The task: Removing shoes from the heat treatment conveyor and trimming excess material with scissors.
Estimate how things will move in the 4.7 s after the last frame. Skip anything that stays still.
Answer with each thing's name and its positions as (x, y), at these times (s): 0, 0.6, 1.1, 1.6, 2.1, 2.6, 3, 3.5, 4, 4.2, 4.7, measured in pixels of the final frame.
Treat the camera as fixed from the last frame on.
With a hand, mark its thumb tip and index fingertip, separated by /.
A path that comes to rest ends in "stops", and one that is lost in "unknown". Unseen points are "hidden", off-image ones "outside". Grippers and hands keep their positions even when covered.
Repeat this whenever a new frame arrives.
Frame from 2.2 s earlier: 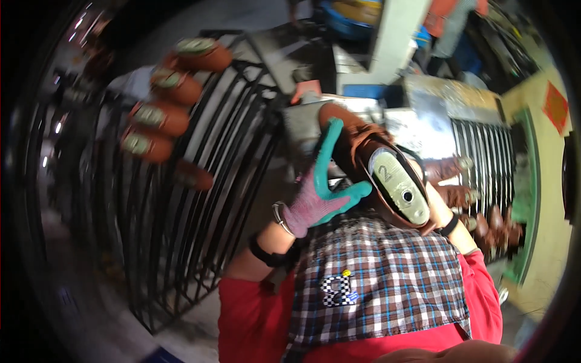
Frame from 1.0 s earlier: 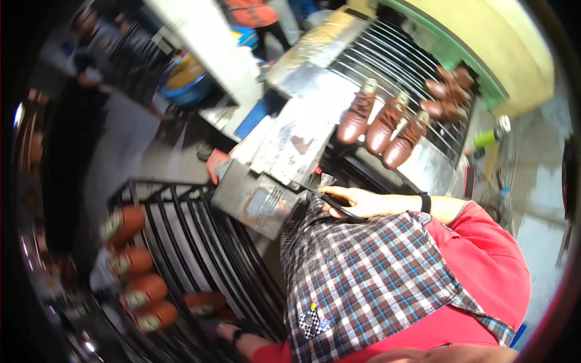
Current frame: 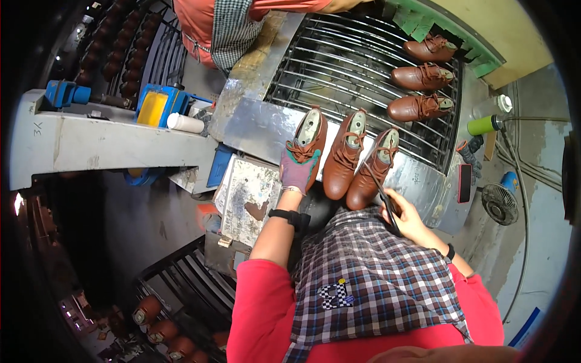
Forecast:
brown leather shoe on a last: (307, 145) (272, 195) (251, 267) (258, 353) hidden hidden hidden (171, 306) stops
brown leather shoe on a last: (344, 154) (344, 154) (344, 154) (344, 154) (344, 154) (306, 152) (294, 160) (294, 179) (100, 337) (93, 328) (108, 301)
black-handled scissors: (383, 197) (355, 207) (337, 199) (319, 232) (290, 251) (367, 194) (378, 182) (345, 206) (258, 268) (233, 281) (217, 271)
left hand: (321, 155)/(295, 144) (248, 207)/(261, 188) (249, 307)/(232, 297) outside/(243, 359) outside (317, 167)/(281, 147) (290, 153)/(291, 148) (281, 166)/(306, 158) (145, 315)/(120, 296) (125, 311)/(108, 295) (118, 301)/(108, 286)
right hand: (383, 212)/(385, 191) (359, 224)/(341, 197) (356, 204)/(332, 193) (336, 230)/(312, 226) (307, 255)/(289, 244) (370, 211)/(368, 189) (376, 195)/(379, 173) (368, 218)/(352, 194) (282, 277)/(259, 263) (251, 288)/(229, 275) (229, 282)/(215, 266)

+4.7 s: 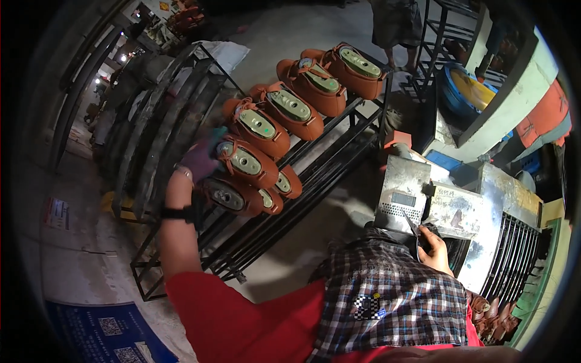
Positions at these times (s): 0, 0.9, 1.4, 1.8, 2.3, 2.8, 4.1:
brown leather shoe on a last: (243, 160) hidden hidden hidden hidden (460, 326) (460, 326)
brown leather shoe on a last: (542, 224) (542, 224) (536, 226) (538, 220) (545, 250) (514, 255) (505, 258)
black-handled scissors: (417, 232) (460, 265) (501, 281) (499, 286) (525, 267) (506, 271) (504, 276)
left hand: (218, 159)/(223, 130) (402, 263)/(393, 251) (521, 227)/(528, 200) (527, 220)/(529, 204) (533, 217)/(536, 219) (495, 239)/(501, 241) (487, 256)/(489, 263)
right hand: (419, 249)/(422, 228) (459, 276)/(464, 261) (493, 285)/(502, 280) (495, 286)/(501, 283) (518, 268)/(531, 254) (506, 283)/(514, 268) (508, 282)/(512, 273)

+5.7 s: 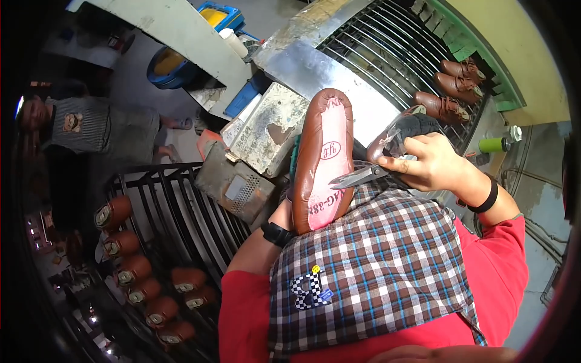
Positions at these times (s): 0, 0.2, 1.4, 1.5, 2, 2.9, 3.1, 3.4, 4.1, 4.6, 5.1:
brown leather shoe on a last: (324, 160) (319, 157) (319, 165) (312, 158) (317, 155) (148, 314) (152, 319) hidden hidden hidden hidden
brown leather shoe on a last: (441, 108) (441, 108) (441, 108) (441, 108) (441, 108) (441, 108) (441, 108) (441, 108) (433, 21) (440, 21) (491, 121)
black-handled scissors: (372, 172) (369, 165) (349, 193) (355, 175) (334, 166) (298, 153) (338, 148) (314, 174) (466, 85) (458, 84) (467, 79)
left hand: (320, 172)/(340, 173) (315, 170)/(335, 170) (321, 174)/(341, 171) (314, 165)/(333, 159) (318, 190)/(336, 134) (167, 309)/(160, 306) (161, 323)/(156, 321) (176, 274)/(166, 270) (408, 29)/outside (403, 12)/outside (421, 73)/(417, 45)
right hand: (401, 170)/(381, 160) (401, 162)/(378, 154) (380, 190)/(355, 177) (359, 181)/(348, 151) (342, 104)/(304, 126) (314, 179)/(296, 140) (336, 161)/(327, 133) (322, 168)/(309, 136) (459, 97)/(466, 79) (453, 97)/(460, 78) (466, 88)/(471, 72)

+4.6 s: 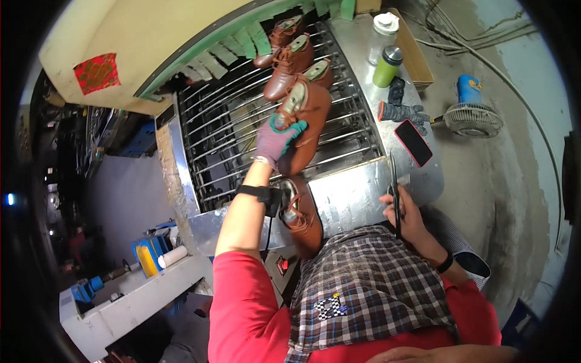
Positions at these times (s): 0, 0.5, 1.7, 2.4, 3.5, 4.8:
brown leather shoe on a last: (304, 123) (238, 217) (326, 232) (318, 236) (324, 233) (333, 224)
black-handled scissors: (395, 192) (350, 180) (362, 233) (356, 242) (368, 234) hidden
left hand: (301, 129)/(289, 121) (224, 192)/(224, 165) (335, 237)/(342, 224) (326, 236)/(336, 226) (335, 238)/(346, 225) (300, 245)/(294, 207)
right hand: (388, 212)/(396, 183) (363, 194)/(341, 168) (389, 222)/(361, 224) (386, 220)/(360, 234) (394, 224)/(365, 227) (347, 180)/(332, 213)

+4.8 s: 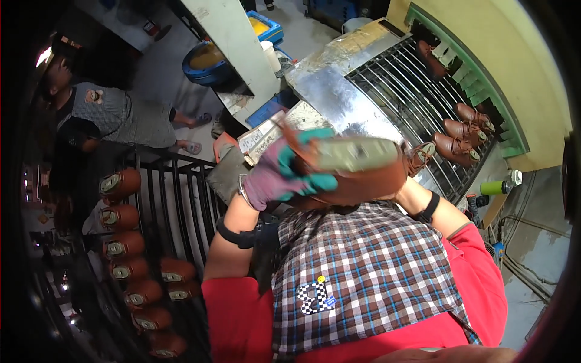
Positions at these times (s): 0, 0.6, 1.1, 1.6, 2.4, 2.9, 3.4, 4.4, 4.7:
brown leather shoe on a last: (418, 159) (418, 159) (418, 159) (418, 159) (418, 159) (332, 166) (308, 149) (69, 103) hidden
brown leather shoe on a last: (350, 171) (336, 165) (308, 168) (207, 254) hidden hidden hidden hidden (63, 213)
black-handled scissors: hidden (377, 158) (333, 148) (375, 156) (343, 196) (335, 197) (365, 198) (149, 152) (72, 119)
left hand: (303, 175)/(316, 134) (299, 128)/(320, 120) (297, 192)/(295, 176) (240, 245)/(239, 235) (228, 208)/(225, 196) (322, 197)/(309, 164) (309, 162)/(318, 159) (90, 161)/(119, 130) (24, 192)/(36, 156)
right hand: (366, 143)/(336, 165) (365, 156)/(337, 163) (330, 171)/(324, 138) (375, 172)/(371, 151) (336, 196)/(345, 185) (334, 213)/(343, 196) (358, 214)/(368, 194) (138, 136)/(137, 168) (48, 160)/(79, 136)

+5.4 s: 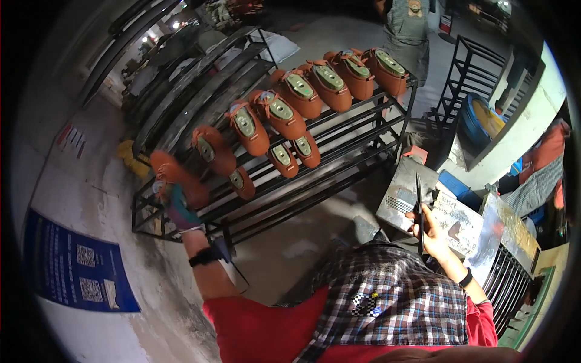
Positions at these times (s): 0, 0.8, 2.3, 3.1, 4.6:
brown leather shoe on a last: (179, 180) hidden hidden hidden (483, 261)
brown leather shoe on a last: (547, 265) (547, 265) (523, 217) (495, 231) (511, 227)
black-handled scissors: (419, 213) (467, 222) (509, 249) (495, 255) (501, 235)
left hand: (187, 192)/(178, 183) (391, 121)/(386, 103) (515, 210)/(517, 217) (481, 234)/(484, 242) (498, 198)/(501, 201)
right hand: (414, 229)/(421, 202) (463, 231)/(466, 221) (504, 266)/(516, 248) (492, 270)/(499, 252) (500, 233)/(486, 231)

